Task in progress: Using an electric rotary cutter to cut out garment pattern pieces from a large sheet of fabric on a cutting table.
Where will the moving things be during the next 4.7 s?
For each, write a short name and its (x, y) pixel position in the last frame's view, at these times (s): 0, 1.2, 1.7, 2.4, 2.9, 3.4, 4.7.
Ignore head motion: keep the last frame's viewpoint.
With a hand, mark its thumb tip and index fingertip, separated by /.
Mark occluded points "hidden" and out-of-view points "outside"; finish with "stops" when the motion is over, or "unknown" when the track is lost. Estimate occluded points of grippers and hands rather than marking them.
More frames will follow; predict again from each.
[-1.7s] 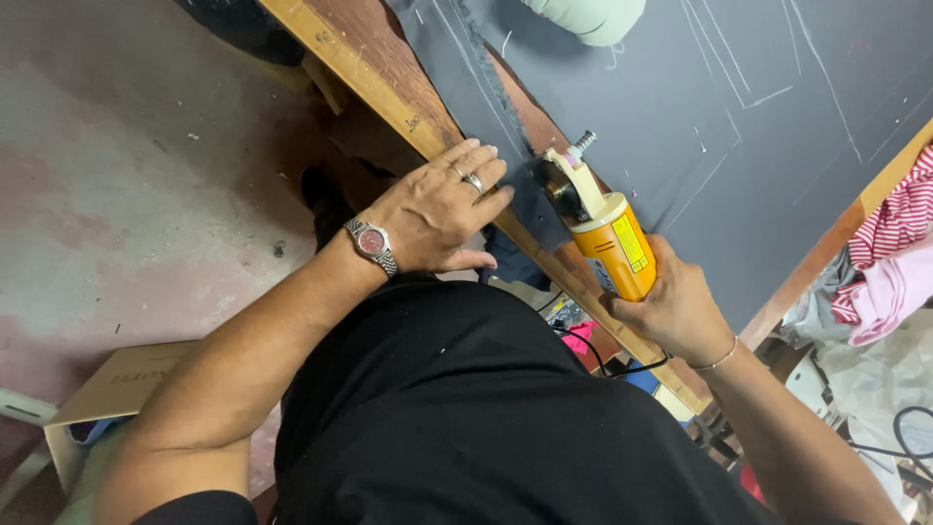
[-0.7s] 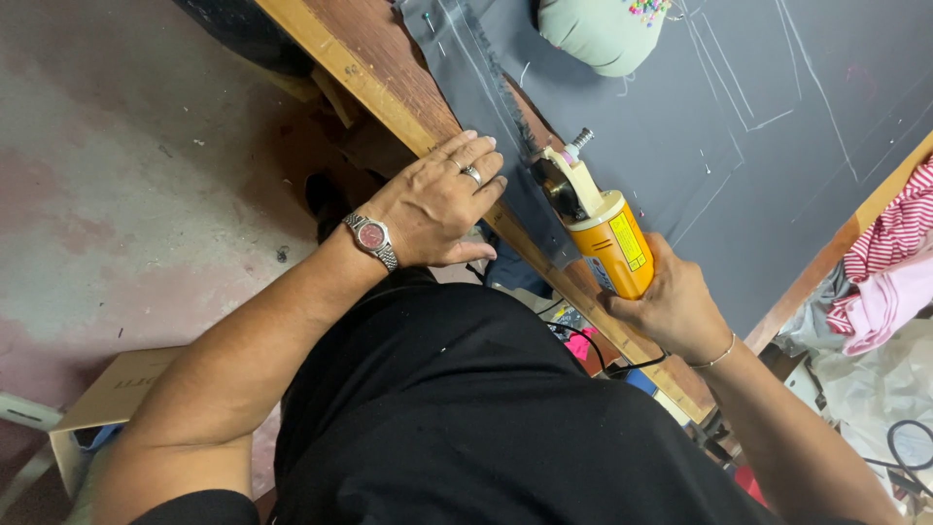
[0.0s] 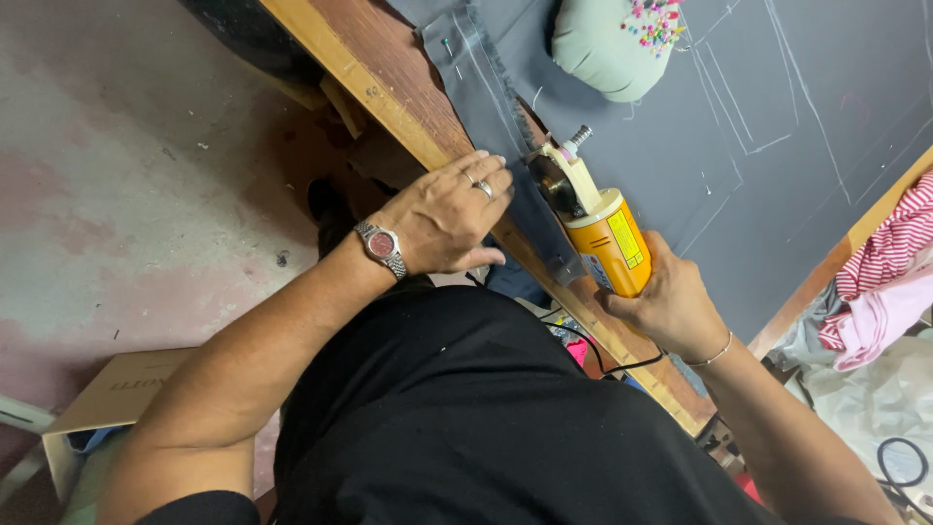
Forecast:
yellow electric rotary cutter: (599, 229) (587, 196) (628, 266) (714, 334) (686, 339) (664, 307) (637, 256)
long gray fabric pattern piece: (504, 152) (497, 153) (497, 147) (544, 226) (527, 211) (552, 226) (539, 221)
left hand: (512, 264)/(502, 198) (489, 229)/(485, 176) (488, 215)/(486, 172) (581, 284)/(569, 293) (560, 199)/(560, 223) (536, 236)/(533, 224) (561, 262)/(554, 258)
right hand: (594, 295)/(624, 250) (573, 261)/(607, 214) (636, 333)/(650, 295) (696, 391)/(696, 358) (680, 396)/(691, 360) (682, 370)/(691, 319) (649, 319)/(667, 267)

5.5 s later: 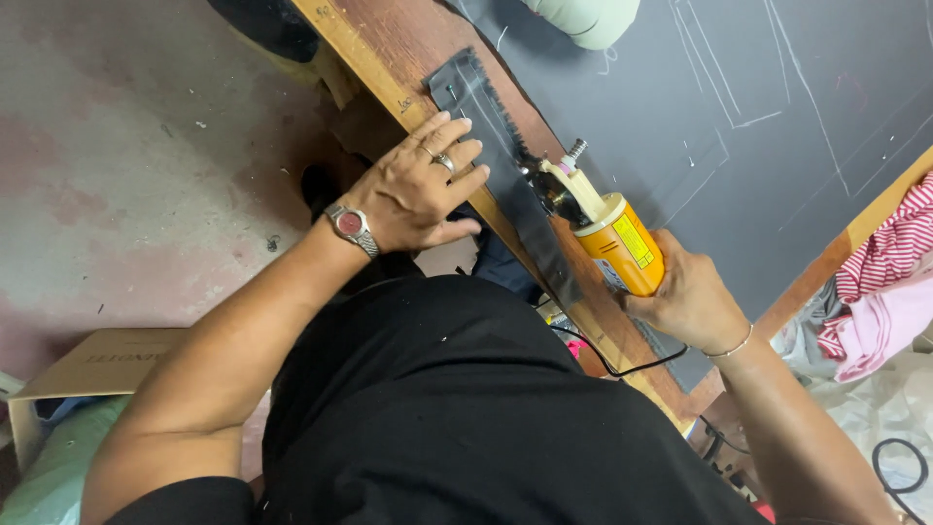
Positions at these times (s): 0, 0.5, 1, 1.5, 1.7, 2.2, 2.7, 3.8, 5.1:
yellow electric rotary cutter: (609, 233) (598, 221) (599, 225) (594, 222) (592, 219) (590, 214) (581, 204) (560, 172) (534, 99)
left hand: (488, 224)/(486, 166) (474, 209)/(484, 173) (466, 230)/(484, 144) (462, 236)/(487, 149) (459, 234)/(487, 147) (459, 234)/(487, 149) (458, 236)/(481, 152) (452, 237)/(478, 152) (450, 235)/(474, 152)
right hand: (617, 298)/(635, 249) (599, 286)/(623, 237) (601, 291)/(623, 239) (598, 286)/(621, 235) (590, 281)/(615, 233) (584, 276)/(610, 230) (577, 268)/(607, 223) (547, 235)/(583, 191) (503, 175)/(539, 129)

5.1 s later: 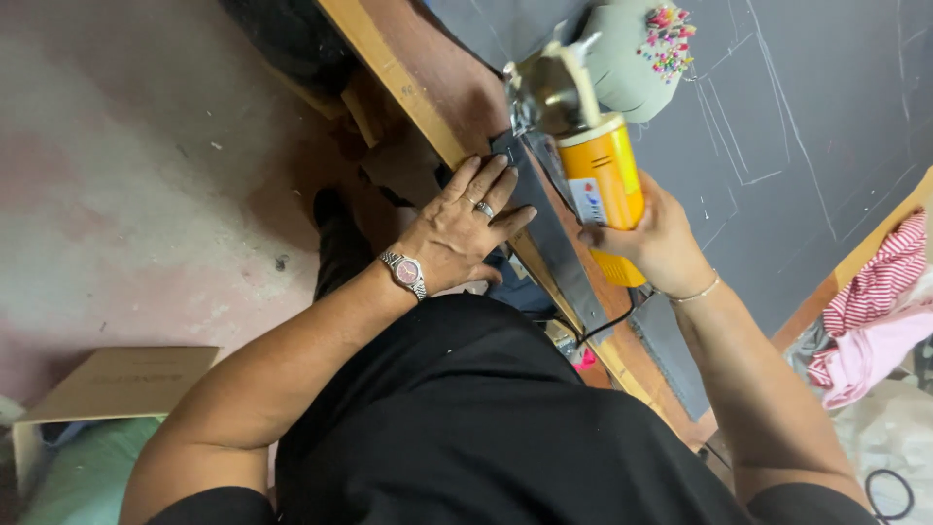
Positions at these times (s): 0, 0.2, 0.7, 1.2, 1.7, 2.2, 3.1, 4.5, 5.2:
yellow electric rotary cutter: (595, 168) (684, 186) (782, 282) (753, 273) (744, 270) (756, 275) stops
long gray fabric pattern piece: (547, 233) (547, 229) (545, 232) (532, 222) (517, 204) (678, 274) (543, 102) outside outside
left hand: (500, 278)/(530, 206) (500, 273)/(525, 206) (513, 155)/(505, 106) (499, 138)/(483, 112) (551, 294)/(564, 259) (678, 269)/(700, 270) (571, 43)/(564, 46) outside outside
right hand: (566, 233)/(593, 190) (661, 268)/(642, 209) (761, 316)/(755, 282) (733, 293)/(739, 272) (724, 293)/(744, 281) (702, 288)/(725, 279) (644, 56)/(656, 72) (625, 7)/outside (661, 78)/(649, 90)

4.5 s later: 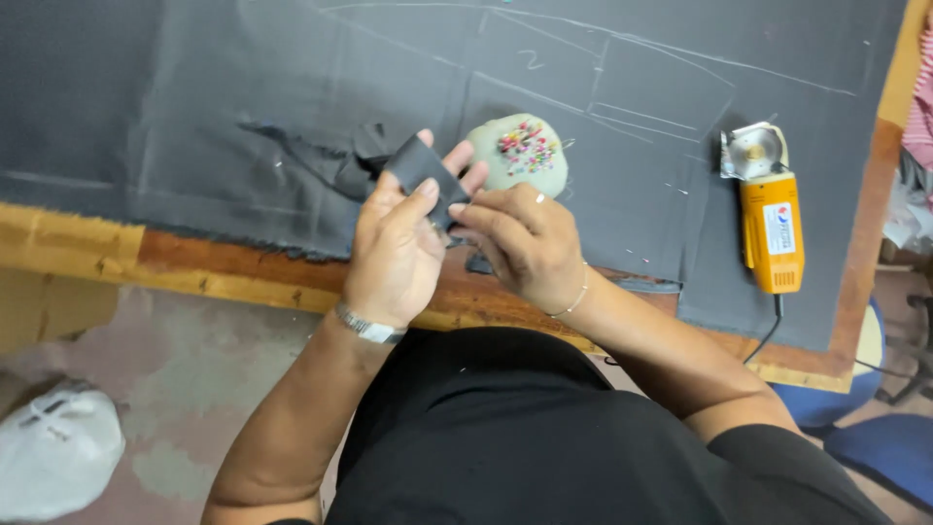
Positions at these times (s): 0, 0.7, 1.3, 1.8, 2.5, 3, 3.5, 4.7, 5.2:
long gray fabric pattern piece: (429, 184) (352, 180) (481, 352) (370, 310) outside outside hidden hidden hidden
thin gray fabric scrap strip: (601, 280) (601, 280) (601, 280) (601, 280) (601, 280) (601, 280) (601, 280) (510, 322) (767, 452)
left hand: (431, 184)/(428, 138) (355, 179)/(347, 139) (461, 358)/(480, 345) (269, 380)/(290, 376) outside outside (110, 206)/(117, 208) (535, 392)/(542, 390) (471, 261)/(471, 227)
right hand: (463, 224)/(457, 209) (543, 175)/(543, 184) (500, 362)/(463, 335) (481, 212)/(464, 219) outside outside (564, 153)/(559, 158) (532, 342)/(512, 329) (795, 465)/(794, 468)

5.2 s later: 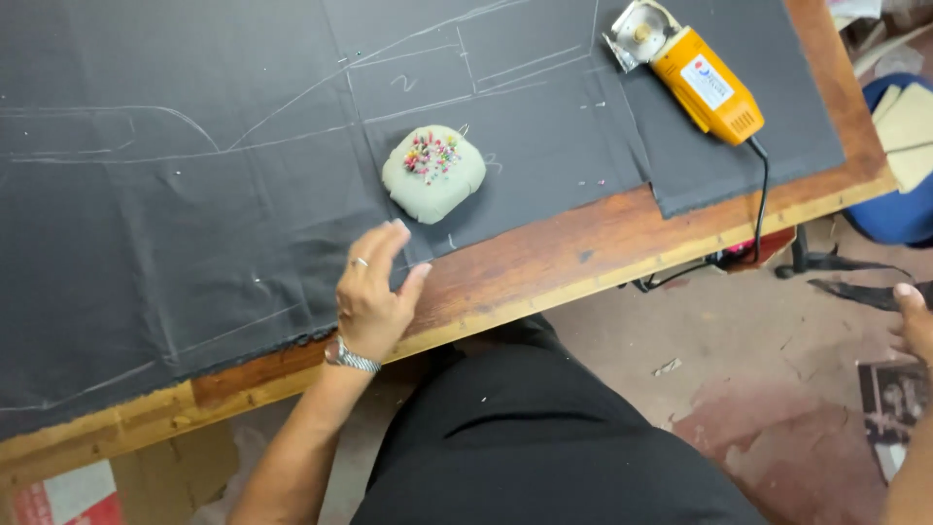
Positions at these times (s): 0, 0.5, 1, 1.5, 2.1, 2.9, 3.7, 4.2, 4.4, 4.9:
yellow electric rotary cutter: (694, 76) (694, 76) (693, 66) (697, 66) (722, 54) (564, 250) (528, 233) (512, 227) (505, 226) (490, 229)
pale green pincushion: (433, 172) (430, 170) outside outside stops
left hand: (426, 261)/(405, 233) (452, 215)/(370, 140) (539, 36)/outside (540, 32)/outside (469, 264)/(419, 236) (425, 275)/(414, 267) (408, 269)/(414, 273) (411, 274)/(411, 267) stops
right hand: (901, 282)/(907, 286) (787, 116)/(792, 95) (678, 90)/(688, 71) (689, 88)/(684, 88) (761, 49)/(685, 61) (626, 271)/(587, 233) (607, 241)/(557, 194) (583, 238)/(537, 186) (577, 234)/(532, 185) (563, 232)/(518, 184)

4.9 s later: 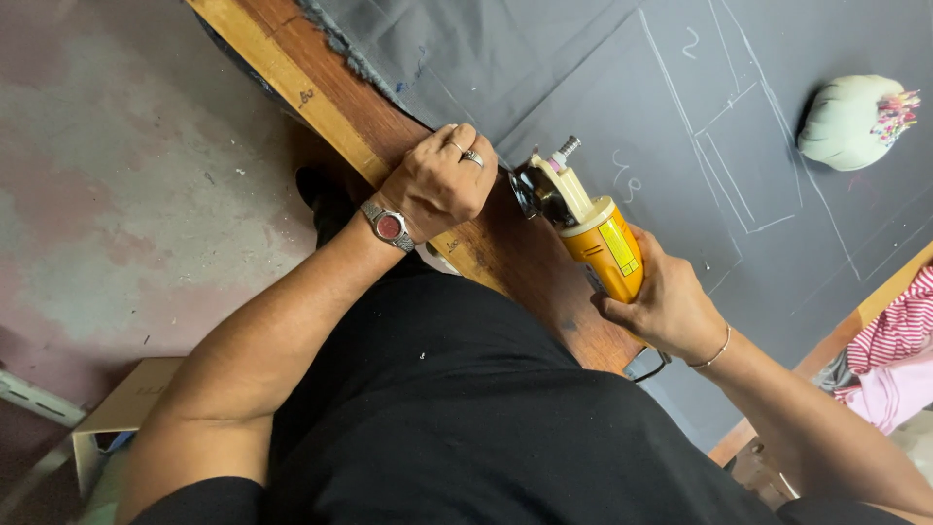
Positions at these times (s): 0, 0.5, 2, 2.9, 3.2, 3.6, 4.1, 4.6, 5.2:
yellow electric rotary cutter: (593, 236) (590, 229) (570, 194) (558, 170) (553, 161) (541, 146) (528, 125) (520, 115) (506, 93)
left hand: (481, 153)/(484, 140) (481, 155)/(481, 141) (456, 157)/(456, 129) (433, 162)/(440, 118) (432, 169)/(437, 124) (428, 160)/(431, 117) (416, 139)/(394, 69) (402, 135)/(382, 89) (393, 133)/(379, 91)
right hand: (595, 301)/(619, 229) (591, 291)/(615, 217) (572, 263)/(595, 186) (560, 241)/(578, 163) (555, 230)/(576, 152) (542, 217)/(567, 136) (530, 198)/(553, 117) (523, 189)/(545, 107) (503, 171)/(527, 87)

